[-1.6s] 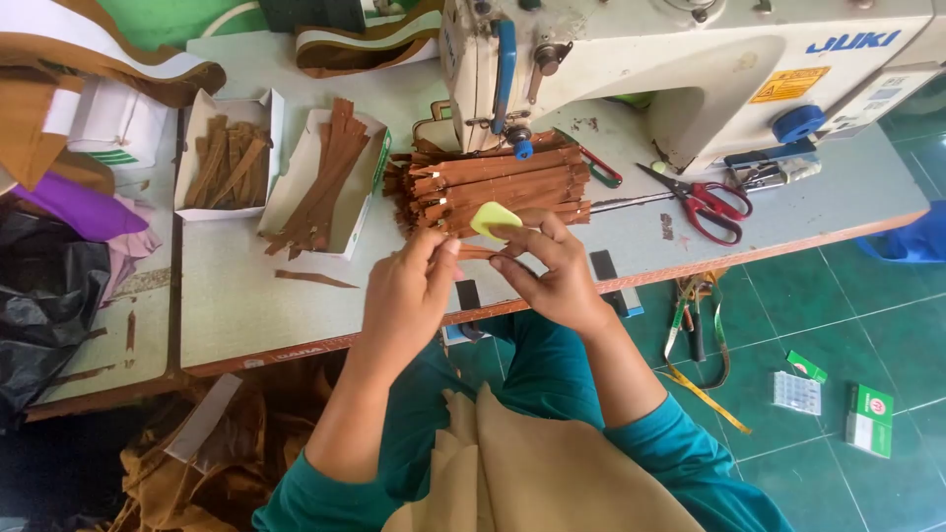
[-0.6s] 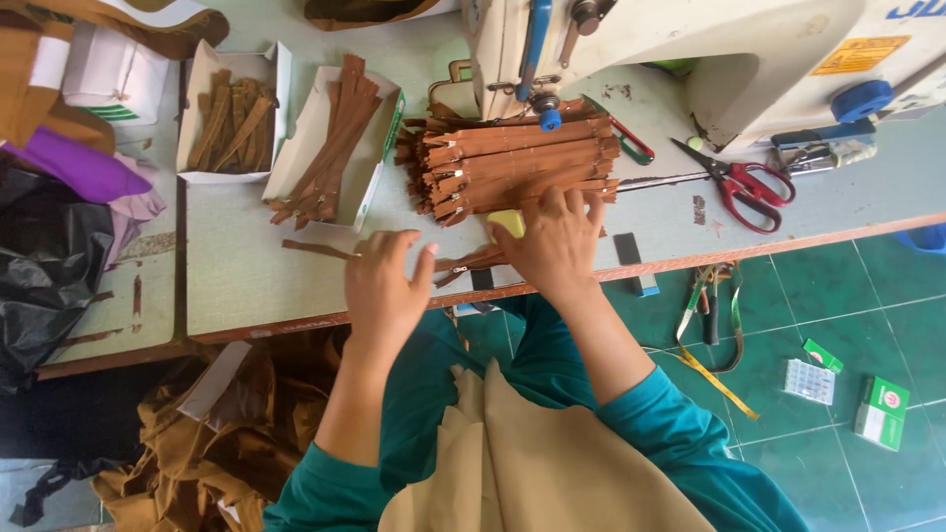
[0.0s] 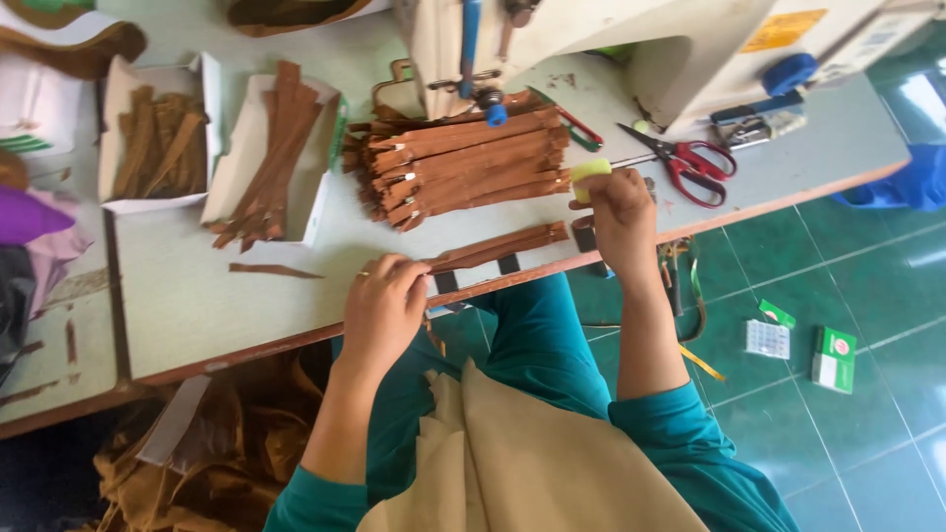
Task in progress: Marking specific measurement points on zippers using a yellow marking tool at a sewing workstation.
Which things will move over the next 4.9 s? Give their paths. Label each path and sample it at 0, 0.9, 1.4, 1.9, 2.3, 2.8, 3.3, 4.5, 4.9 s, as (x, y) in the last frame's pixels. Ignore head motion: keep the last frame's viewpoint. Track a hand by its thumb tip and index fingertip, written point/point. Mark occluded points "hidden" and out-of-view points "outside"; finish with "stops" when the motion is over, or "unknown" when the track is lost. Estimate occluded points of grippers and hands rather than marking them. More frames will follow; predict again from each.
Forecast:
yellow tailor's chalk: (588, 177) (604, 188) (634, 181) (633, 182) (627, 181) (604, 216) (583, 217) (606, 234) (629, 209)
brown zipper: (489, 248) (515, 249) (530, 243) (523, 249) (522, 247) (518, 249) (514, 252) (504, 252) (503, 252)
left hand: (423, 282)/(426, 273) (444, 276)/(446, 270) (555, 243)/(569, 231) (574, 237)/(578, 229) (573, 237)/(572, 233) stops
right hand: (599, 189)/(580, 190) (585, 228)/(595, 202) (600, 214)/(616, 191) (598, 217)/(616, 195) (593, 220)/(612, 192) (606, 228)/(609, 202) (588, 231)/(589, 212) (608, 250)/(615, 232) (629, 229)/(614, 211)

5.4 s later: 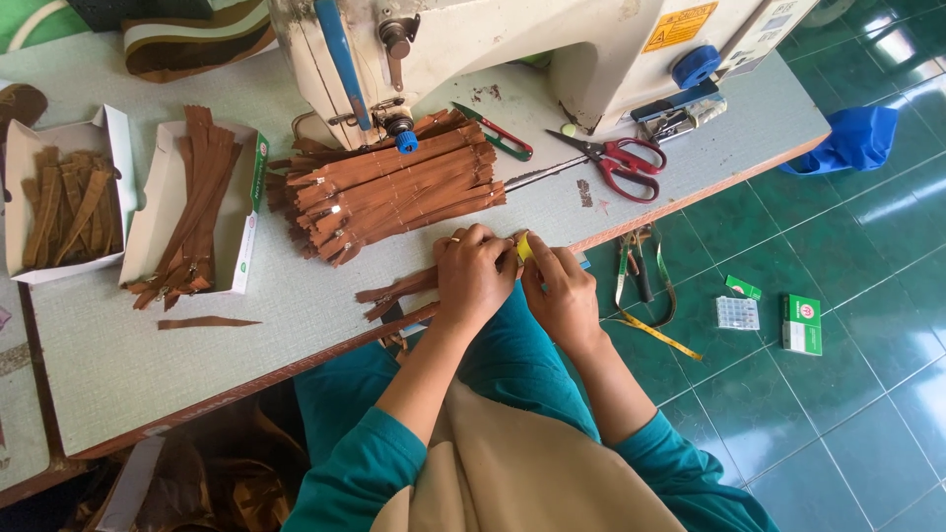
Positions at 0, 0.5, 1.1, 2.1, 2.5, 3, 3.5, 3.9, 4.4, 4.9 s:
yellow tailor's chalk: (523, 247) (545, 209) (536, 214) (539, 204) (473, 251) (459, 253) (468, 269) (470, 276) (465, 269) (538, 212)
brown zipper: (446, 273) (451, 273) (464, 263) (463, 263) (456, 269) (452, 272) (452, 272) stops
left hand: (509, 249)/(511, 245) (509, 250)/(509, 245) (437, 276)/(445, 268) (455, 274)/(452, 268) stops
right hand: (534, 262)/(529, 237) (538, 228)/(534, 214) (523, 234)/(524, 220) (530, 227)/(529, 208) (479, 261)/(476, 235) (466, 265)/(462, 243) (476, 283)/(475, 260) (477, 290)/(471, 267) (476, 285)/(470, 262) (530, 231)/(531, 215)

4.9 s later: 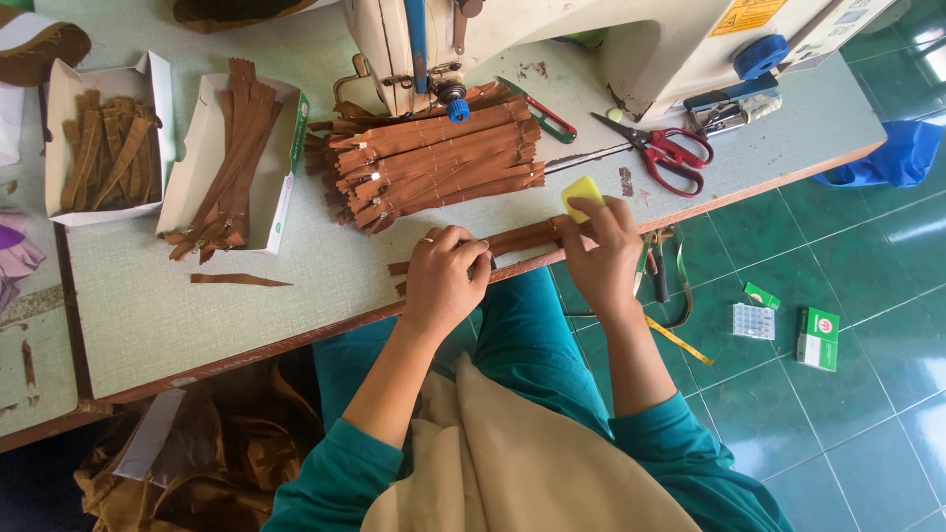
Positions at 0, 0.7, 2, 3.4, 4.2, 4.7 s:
yellow tailor's chalk: (581, 197) (569, 200) (480, 256) (539, 214) (440, 256) (427, 249)
brown zipper: (491, 245) (478, 249) (471, 255) (462, 258) (471, 251) (470, 252)
left hand: (485, 253)/(486, 250) (460, 258)/(464, 256) (468, 255)/(466, 255) (400, 268)/(406, 260) (418, 271)/(420, 273) (417, 271)/(418, 273)
right hand: (570, 216)/(573, 199) (556, 221)/(559, 207) (488, 273)/(486, 249) (545, 225)/(548, 202) (449, 260)/(444, 244) (437, 258)/(430, 241)

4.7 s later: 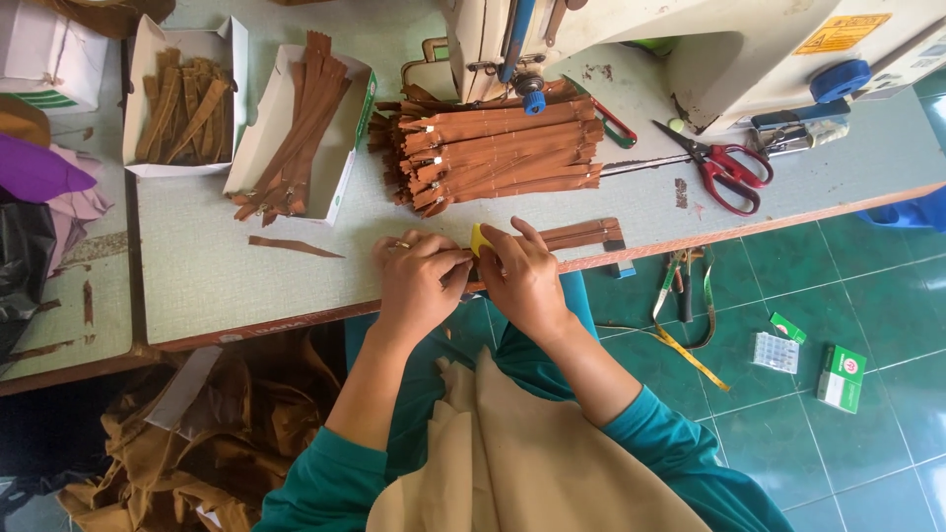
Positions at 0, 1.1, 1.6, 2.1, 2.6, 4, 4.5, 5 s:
yellow tailor's chalk: (479, 238) (598, 214) (617, 233) (640, 205) (649, 207) (629, 223) (615, 221) (619, 242)
brown zipper: (520, 245) (511, 248) (534, 263) (540, 251) (540, 251) (528, 256) stops
left hand: (465, 258)/(467, 260) (468, 263)/(468, 261) (470, 283)/(472, 274) (468, 261)/(460, 263) (462, 253)/(453, 240) (596, 245)/(597, 240) stops
right hand: (487, 247)/(483, 230) (606, 228)/(597, 224) (607, 255)/(606, 245) (621, 227)/(632, 211) (619, 230)/(640, 210) (633, 238)/(647, 219) (616, 233)/(622, 216) (619, 256)/(629, 238)

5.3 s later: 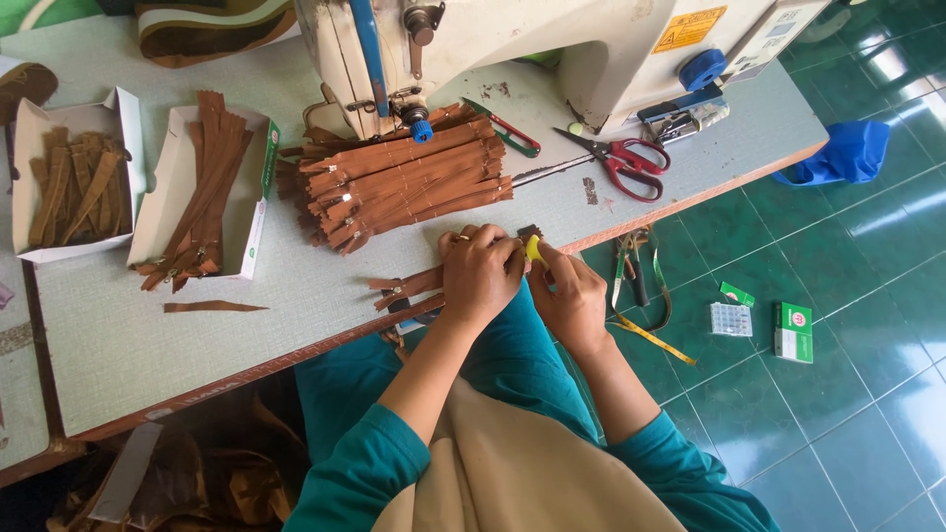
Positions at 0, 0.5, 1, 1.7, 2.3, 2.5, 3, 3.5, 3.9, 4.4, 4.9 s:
yellow tailor's chalk: (532, 250) (526, 231) (545, 219) (544, 219) (476, 256) (474, 257) (481, 265) (477, 269) (481, 266) (517, 220) (503, 222)
left hand: (520, 247)/(519, 248) (523, 249)/(520, 246) (521, 249)/(518, 247) (456, 273)/(458, 267) (464, 270)/(461, 267) (463, 271)/(461, 268) (459, 269)/(460, 269) (463, 271)/(458, 269) (462, 269)/(458, 269) (461, 275)/(459, 271) (438, 277)/(442, 277)
right hand: (537, 261)/(538, 244) (534, 242)/(531, 224) (553, 227)/(558, 204) (550, 226)/(555, 202) (482, 267)/(484, 246) (480, 269)/(481, 250) (488, 279)/(490, 259) (481, 283)/(484, 268) (486, 278)/(489, 259) (520, 229)/(523, 200) (507, 232)/(509, 203)

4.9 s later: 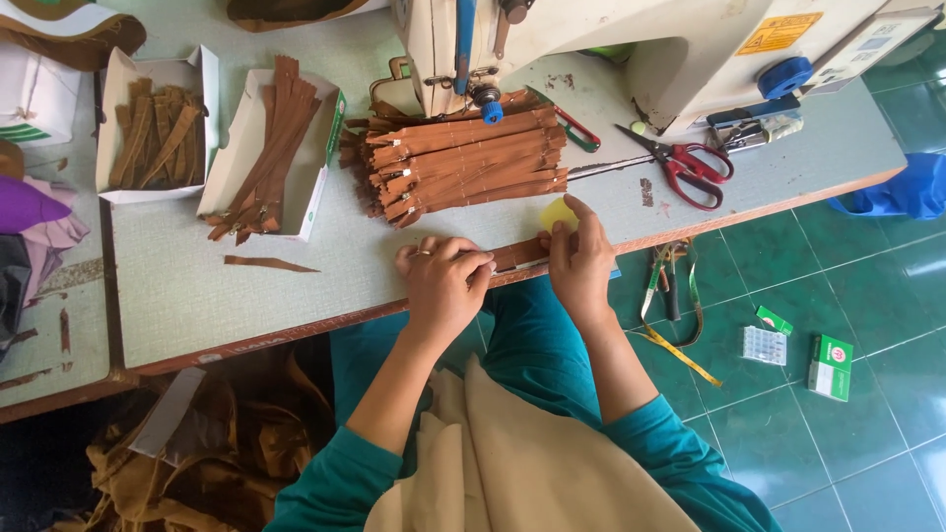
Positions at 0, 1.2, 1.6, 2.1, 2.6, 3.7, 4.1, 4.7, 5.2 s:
yellow tailor's chalk: (557, 216) (496, 243) (509, 261) (500, 263) (515, 219) (551, 207) (593, 198) (584, 96) (587, 172)
brown zipper: (495, 259) (496, 255) (499, 257) (497, 257) (497, 256) (492, 258) (502, 245) (479, 135) (466, 136)
left hand: (486, 263)/(489, 264) (492, 260)/(491, 259) (488, 261)/(489, 263) (488, 260)/(488, 263) (483, 263)/(486, 263) (443, 274)/(440, 260) (442, 264)/(441, 258) (415, 159)/(396, 133) (267, 201)/(260, 198)
right hand: (561, 226)/(566, 197) (507, 256)/(504, 234) (515, 274)/(515, 252) (510, 274)/(508, 255) (520, 229)/(521, 201) (548, 223)/(540, 214) (572, 229)/(582, 203) (556, 127)/(573, 99) (563, 196)/(575, 176)

